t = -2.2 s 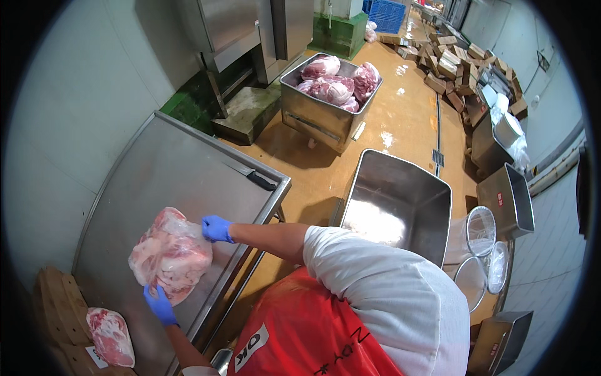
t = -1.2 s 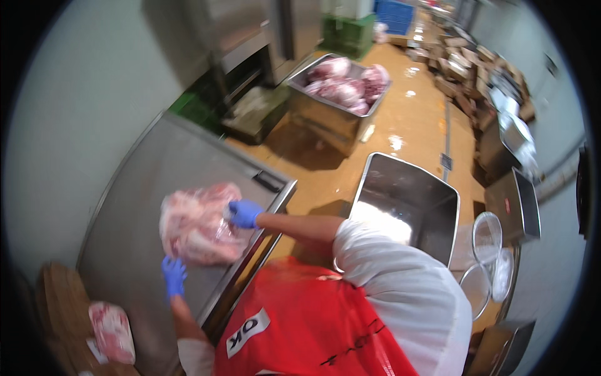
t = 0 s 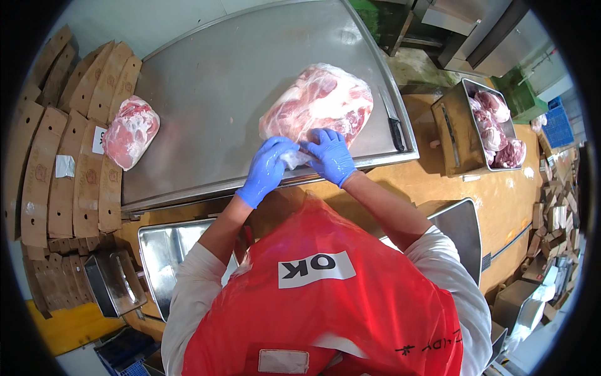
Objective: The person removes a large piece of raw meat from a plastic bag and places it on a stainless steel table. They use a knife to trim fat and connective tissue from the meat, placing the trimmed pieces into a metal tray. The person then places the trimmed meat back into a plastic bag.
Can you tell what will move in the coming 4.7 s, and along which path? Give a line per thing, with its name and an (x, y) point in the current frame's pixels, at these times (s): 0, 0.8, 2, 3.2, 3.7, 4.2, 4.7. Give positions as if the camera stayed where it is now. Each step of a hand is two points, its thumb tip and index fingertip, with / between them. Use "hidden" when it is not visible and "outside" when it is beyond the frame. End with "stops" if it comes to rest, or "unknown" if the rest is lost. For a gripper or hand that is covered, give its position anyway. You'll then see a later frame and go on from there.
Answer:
large piece of raw pork: (317, 106) (320, 107) (315, 128) (289, 125) (289, 126) (290, 128) (254, 133)
clear plastic bag: (310, 120) (313, 125) (319, 142) (288, 133) (291, 137) (292, 137) (259, 138)
left hand: (279, 159)/(294, 148) (270, 131)/(271, 131) (287, 98)/(275, 83) (260, 188)/(258, 192) (239, 191)/(243, 190) (259, 178)/(261, 179) (215, 167)/(216, 166)
right hand: (310, 162)/(307, 145) (329, 133)/(328, 145) (366, 134)/(364, 142) (352, 134)/(352, 133) (359, 136)/(355, 131) (345, 139)/(339, 143) (326, 97)/(313, 102)

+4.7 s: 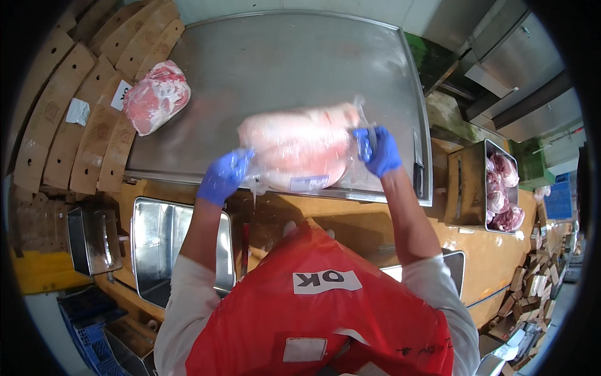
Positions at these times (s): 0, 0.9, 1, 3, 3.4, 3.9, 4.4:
large piece of raw pork: (299, 146) (300, 96) (300, 97) (309, 107) (298, 121) (293, 77) (318, 71)
clear plastic bag: (302, 152) (298, 161) (298, 163) (313, 156) (308, 157) (289, 121) (302, 147)
left hand: (250, 167)/(251, 166) (241, 225)/(243, 227) (242, 228)/(244, 230) (288, 158)/(289, 157) (276, 151)/(283, 153) (244, 132)/(251, 132) (236, 191)/(239, 190)
right hand: (375, 132)/(362, 134) (352, 198)/(354, 207) (349, 196)/(353, 203) (345, 154)/(341, 156) (357, 141)/(355, 147) (361, 107)/(354, 112) (353, 174)/(350, 177)

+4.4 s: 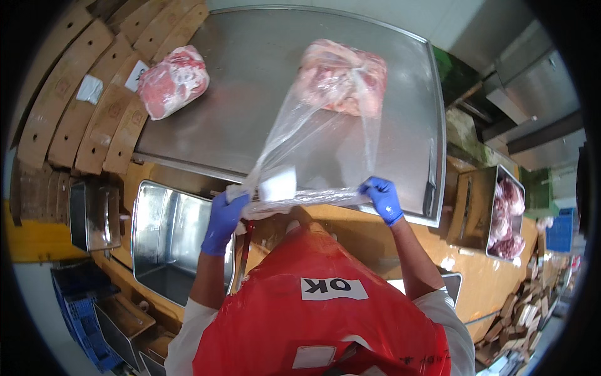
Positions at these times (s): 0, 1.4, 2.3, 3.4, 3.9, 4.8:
large piece of raw pork: (342, 78) (368, 149) (373, 150) (364, 154) (362, 153) (369, 156)
clear plastic bag: (317, 155) (345, 175) (348, 169) (350, 178) (333, 158) (359, 171)
left hand: (245, 194)/(248, 193) (339, 158)/(345, 131) (351, 136)/(351, 127) (338, 173)/(324, 145) (283, 142)/(281, 139) (318, 179)/(314, 178)
right hand: (365, 187)/(362, 190) (354, 190)/(355, 184) (356, 189)/(356, 186) (379, 165)/(390, 149) (408, 150)/(412, 151) (419, 169)/(413, 172)

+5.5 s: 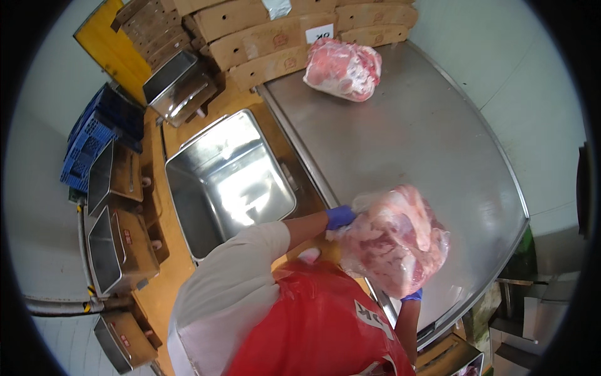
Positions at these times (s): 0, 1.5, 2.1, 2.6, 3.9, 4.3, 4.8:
large piece of raw pork: (396, 241) (409, 183) (410, 181) (412, 207) (462, 189) (467, 192) (453, 209)
clear plastic bag: (380, 244) (387, 228) (381, 222) (397, 219) (401, 220) (376, 226) (399, 224)
left hand: (360, 223)/(360, 227) (351, 176)/(355, 170) (372, 177)/(376, 186) (391, 168)/(398, 174) (375, 183)/(381, 181) (324, 188)/(330, 181) (411, 183)/(411, 172)
right hand: (399, 271)/(403, 260) (459, 261)/(459, 259) (445, 212)/(436, 203) (453, 235)/(444, 221) (425, 261)/(428, 261) (400, 271)/(405, 276) (427, 257)/(439, 259)

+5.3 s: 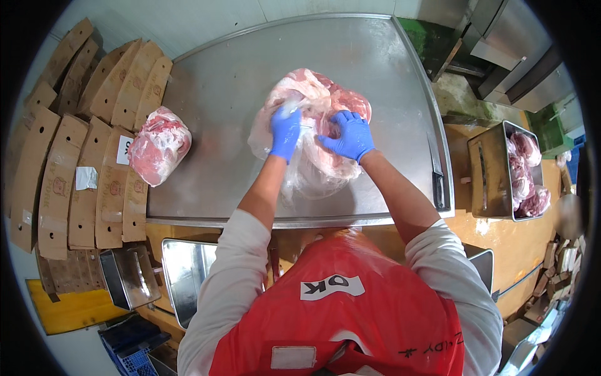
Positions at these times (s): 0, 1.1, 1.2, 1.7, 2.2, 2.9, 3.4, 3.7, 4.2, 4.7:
large piece of raw pork: (315, 120) (314, 134) (316, 135) (324, 134) (328, 138) (324, 141) (325, 139) (322, 138) (321, 137) (323, 148)
clear plastic bag: (299, 162) (285, 153) (287, 153) (316, 154) (338, 164) (323, 159) (313, 176) (308, 178) (313, 177) (312, 185)
left hand: (300, 110)/(300, 109) (234, 110)/(236, 105) (242, 111)/(242, 105) (304, 121)/(302, 108) (270, 103)/(271, 101) (243, 117)/(237, 109) (274, 147)/(264, 138) (241, 150)/(246, 145) (269, 177)/(268, 175) (256, 207)/(258, 203)
right hand: (324, 139)/(336, 118) (381, 149)/(387, 130) (353, 133)/(358, 109) (379, 107)/(374, 108) (431, 153)/(429, 152) (434, 155)/(437, 150) (357, 188)/(368, 171) (362, 190)/(370, 168) (368, 174)/(366, 169) (367, 178)/(376, 170)

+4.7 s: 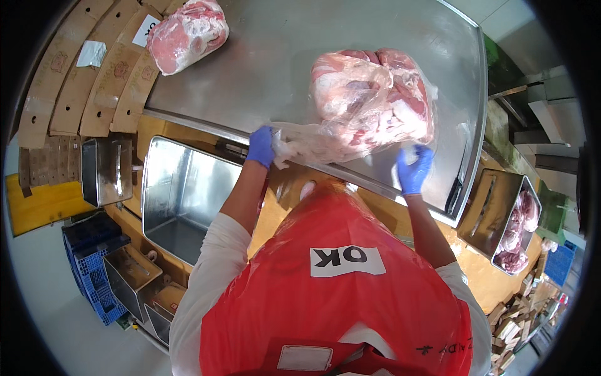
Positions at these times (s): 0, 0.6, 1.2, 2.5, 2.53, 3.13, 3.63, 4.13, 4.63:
large piece of raw pork: (372, 101) (369, 102) (367, 102) (369, 100) (368, 99) (356, 132) (348, 57) (356, 69) (347, 73)
clear plastic bag: (343, 132) (348, 135) (337, 136) (346, 114) (344, 114) (336, 145) (333, 77) (338, 114) (336, 97)
left hand: (272, 130)/(275, 127) (324, 183)/(311, 138) (298, 129)/(299, 123) (318, 117)/(315, 101) (319, 116)/(317, 99) (289, 144)/(296, 141) (288, 97)/(287, 98) (272, 132)/(274, 126) (333, 118)/(315, 97)
right hand: (400, 152)/(412, 148) (413, 133)/(416, 132) (427, 100)/(417, 97) (421, 106)/(407, 101) (420, 104)/(405, 99) (404, 121)/(394, 109) (404, 85)/(406, 89) (417, 134)/(423, 130) (389, 51)/(393, 53)

